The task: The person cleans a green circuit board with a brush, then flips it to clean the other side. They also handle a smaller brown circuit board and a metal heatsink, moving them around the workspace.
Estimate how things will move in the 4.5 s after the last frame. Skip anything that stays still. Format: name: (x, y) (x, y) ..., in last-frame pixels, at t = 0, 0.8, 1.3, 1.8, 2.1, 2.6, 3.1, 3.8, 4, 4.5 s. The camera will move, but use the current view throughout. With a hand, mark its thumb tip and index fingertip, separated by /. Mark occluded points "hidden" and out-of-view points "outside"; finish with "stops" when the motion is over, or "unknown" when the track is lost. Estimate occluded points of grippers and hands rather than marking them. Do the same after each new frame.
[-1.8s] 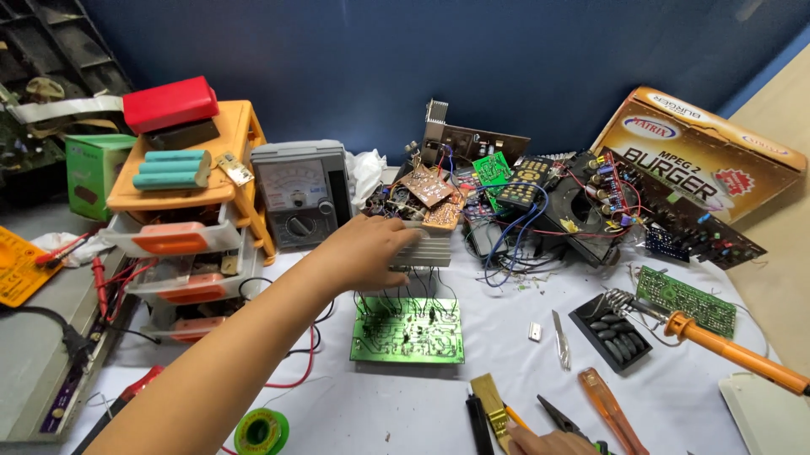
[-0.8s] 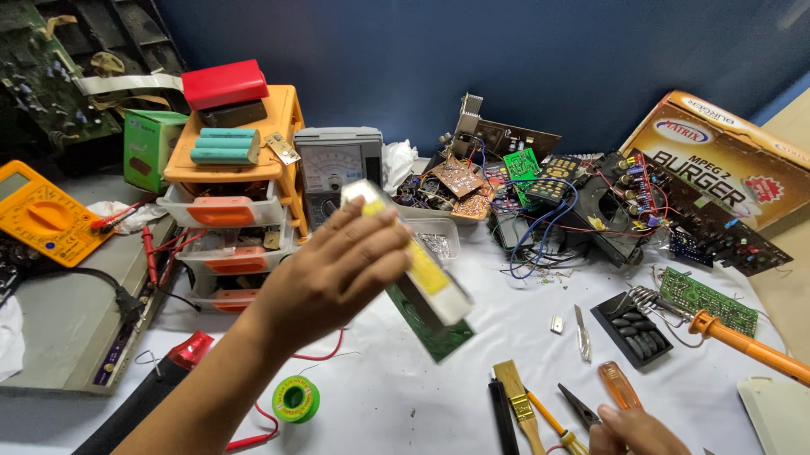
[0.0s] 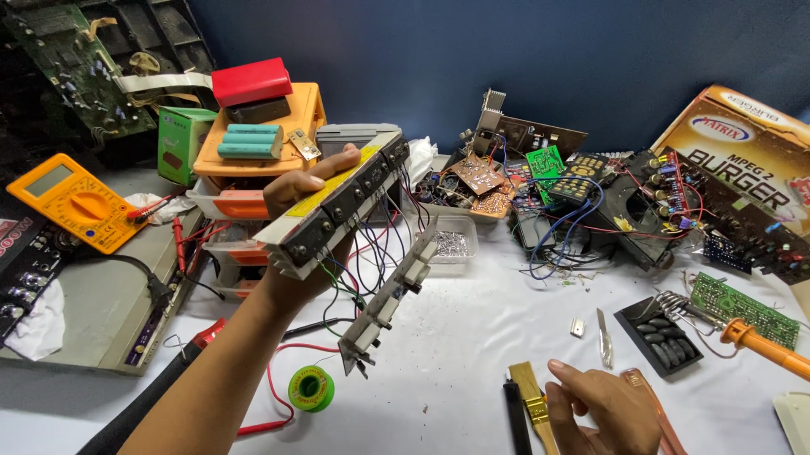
green circuit board: (387, 301) (399, 384) (416, 414) (421, 385) (415, 379) (486, 274) (613, 157) (476, 282) (463, 295) (449, 306)
finned metal heatsink with transistors: (337, 202) (402, 261) (431, 304) (433, 288) (428, 287) (531, 172) (663, 20) (481, 195) (468, 211) (450, 221)
left hand: (356, 213)/(316, 194) (416, 282)/(403, 243) (431, 317)/(437, 287) (438, 306)/(441, 263) (426, 309)/(429, 255) (346, 341)/(354, 318) (375, 408)/(378, 387) (366, 386)/(374, 363) (366, 359)/(368, 305) (394, 319)/(406, 313)
right hand: (560, 378)/(553, 366) (511, 384)/(526, 340) (466, 343)/(480, 275) (450, 314)/(438, 259) (449, 299)/(436, 264) (539, 195)/(535, 155) (676, 58)/(678, 22) (498, 221)/(492, 181) (483, 236)/(478, 198) (464, 240)/(462, 213)

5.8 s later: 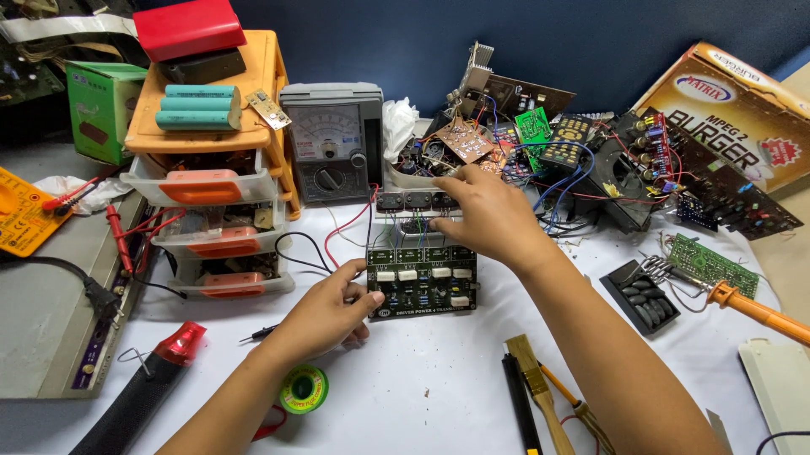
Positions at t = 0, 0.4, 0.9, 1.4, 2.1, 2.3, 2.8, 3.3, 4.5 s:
green circuit board: (421, 282) (421, 278) (422, 279) (422, 279) (422, 279) (422, 279) (422, 279) (422, 272) (416, 246)
wooden-handled paintbrush: (537, 383) (537, 383) (537, 383) (537, 383) (537, 383) (537, 383) (537, 383) (582, 395) (461, 416)
left hand: (378, 300)/(372, 272) (376, 300)/(369, 272) (353, 333)/(357, 289) (375, 371)/(382, 346) (373, 373)/(379, 353) (366, 368)/(373, 346) (375, 310)/(364, 262) (384, 275)/(371, 230) (364, 222)/(371, 214)
right hand: (438, 223)/(435, 185) (483, 270)/(482, 236) (526, 294)/(512, 283) (507, 310)/(507, 268) (521, 297)/(519, 268) (525, 296)/(522, 269) (562, 405)/(565, 389) (607, 426)/(612, 411) (487, 365)/(485, 375)

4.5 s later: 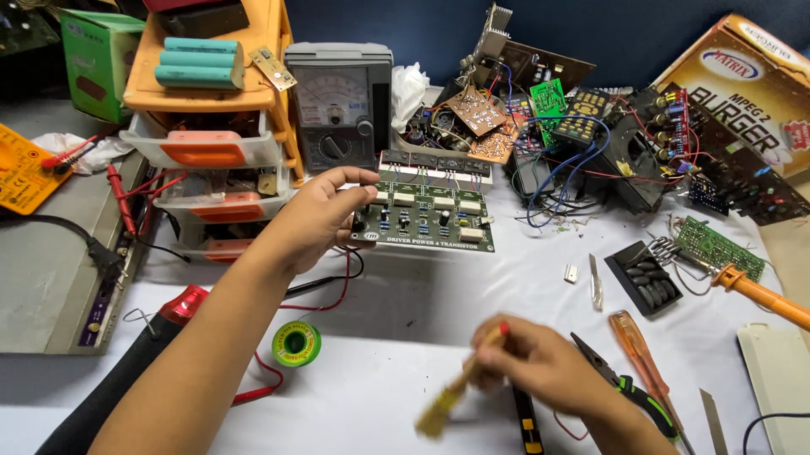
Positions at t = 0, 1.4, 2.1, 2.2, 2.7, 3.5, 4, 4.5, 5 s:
green circuit board: (423, 217) (427, 207) (428, 204) (428, 203) (429, 204) (427, 199) (424, 202) (424, 207) (420, 211)
wooden-handled paintbrush: (461, 383) (404, 316) (392, 249) (396, 237) (399, 243) (447, 284) (479, 263) (518, 236) (494, 337)
right hand: (489, 336)/(486, 346) (442, 295)/(441, 285) (413, 245)/(412, 235) (428, 233)/(430, 226) (419, 239)/(419, 233) (482, 267)/(476, 268) (523, 243)/(514, 241) (549, 228)/(543, 224) (524, 296)/(515, 297)

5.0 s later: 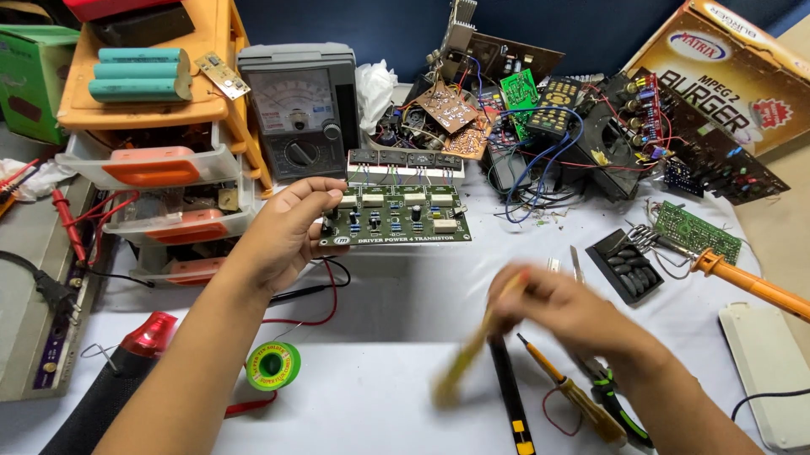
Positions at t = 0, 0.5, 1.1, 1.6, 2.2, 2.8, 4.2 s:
wooden-handled paintbrush: (476, 344) (494, 340) (547, 214) (515, 248) (507, 237) (372, 275) (477, 268)
right hand: (504, 299)/(496, 300) (506, 294)/(495, 294) (560, 204)/(554, 198) (549, 233)/(545, 226) (517, 246)/(512, 241) (391, 313)/(380, 308) (487, 297)/(464, 285)

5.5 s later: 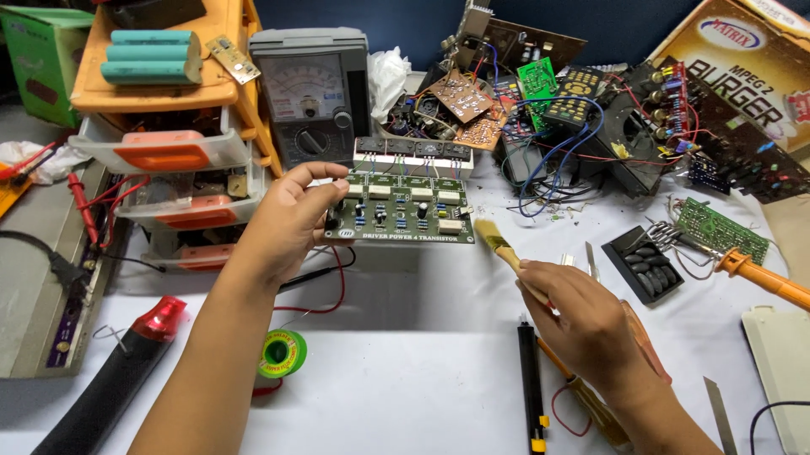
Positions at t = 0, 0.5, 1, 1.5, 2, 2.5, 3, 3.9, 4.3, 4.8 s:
green circuit board: (399, 211) (398, 213) (396, 214) (395, 212) (396, 212) (397, 215) (396, 214) (399, 217) (418, 238) (423, 248)
wooden-handled paintbrush: (514, 262) (568, 267) (523, 234) (543, 185) (513, 197) (556, 187) (547, 238) (578, 237) (599, 217) (590, 267)
left hand: (343, 188)/(345, 178) (342, 188)/(345, 180) (338, 195)/(340, 185) (335, 194)/(336, 185) (334, 193)/(335, 184) (336, 195)/(339, 186) (336, 195)/(340, 185) (343, 199)/(347, 187) (377, 240)/(376, 220) (373, 266)/(373, 242)
right hand: (529, 286)/(529, 277) (594, 261)/(593, 247) (552, 211)/(551, 202) (562, 179)/(562, 173) (538, 176)/(542, 172) (566, 175)/(568, 172) (565, 210)/(560, 204) (591, 216)/(585, 218) (629, 208)/(626, 203) (603, 282)/(607, 265)

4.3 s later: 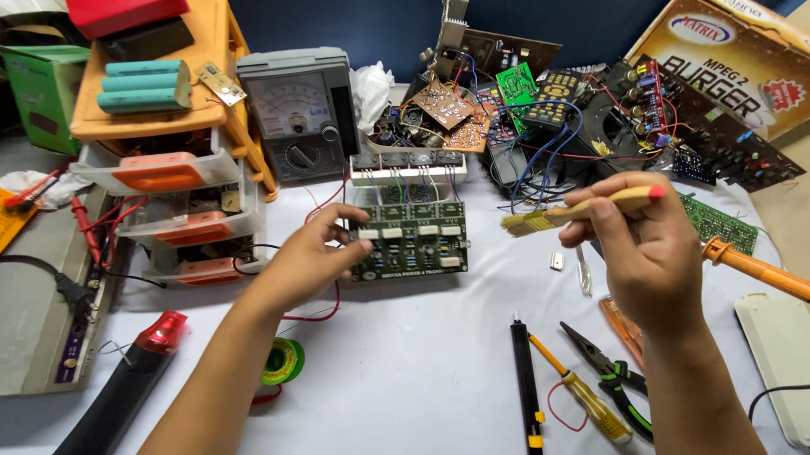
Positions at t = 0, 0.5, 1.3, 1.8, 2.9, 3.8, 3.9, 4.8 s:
green circuit board: (408, 241) (413, 250) (412, 251) (412, 251) (416, 262) (444, 339) (449, 330) (428, 302)
finned metal heatsink with transistors: (408, 167) (408, 167) (408, 167) (408, 167) (403, 171) (412, 250) (418, 244) (391, 204)
wooden-handled paintbrush: (576, 211) (565, 272) (474, 357) (489, 415) stops
left hand: (367, 245)/(366, 225) (364, 270)/(364, 247) (299, 355)/(320, 325) (304, 357)/(313, 324) (375, 357)/(385, 360) (379, 257)/(387, 207) (378, 257)/(384, 210) (364, 239)/(357, 196)
right hand: (601, 201)/(598, 196) (578, 273)/(580, 256) (480, 423)/(482, 384) (506, 406)/(485, 384) (405, 188)/(393, 180) (441, 269)/(467, 221) (456, 262)/(478, 201) (476, 290)/(463, 271)

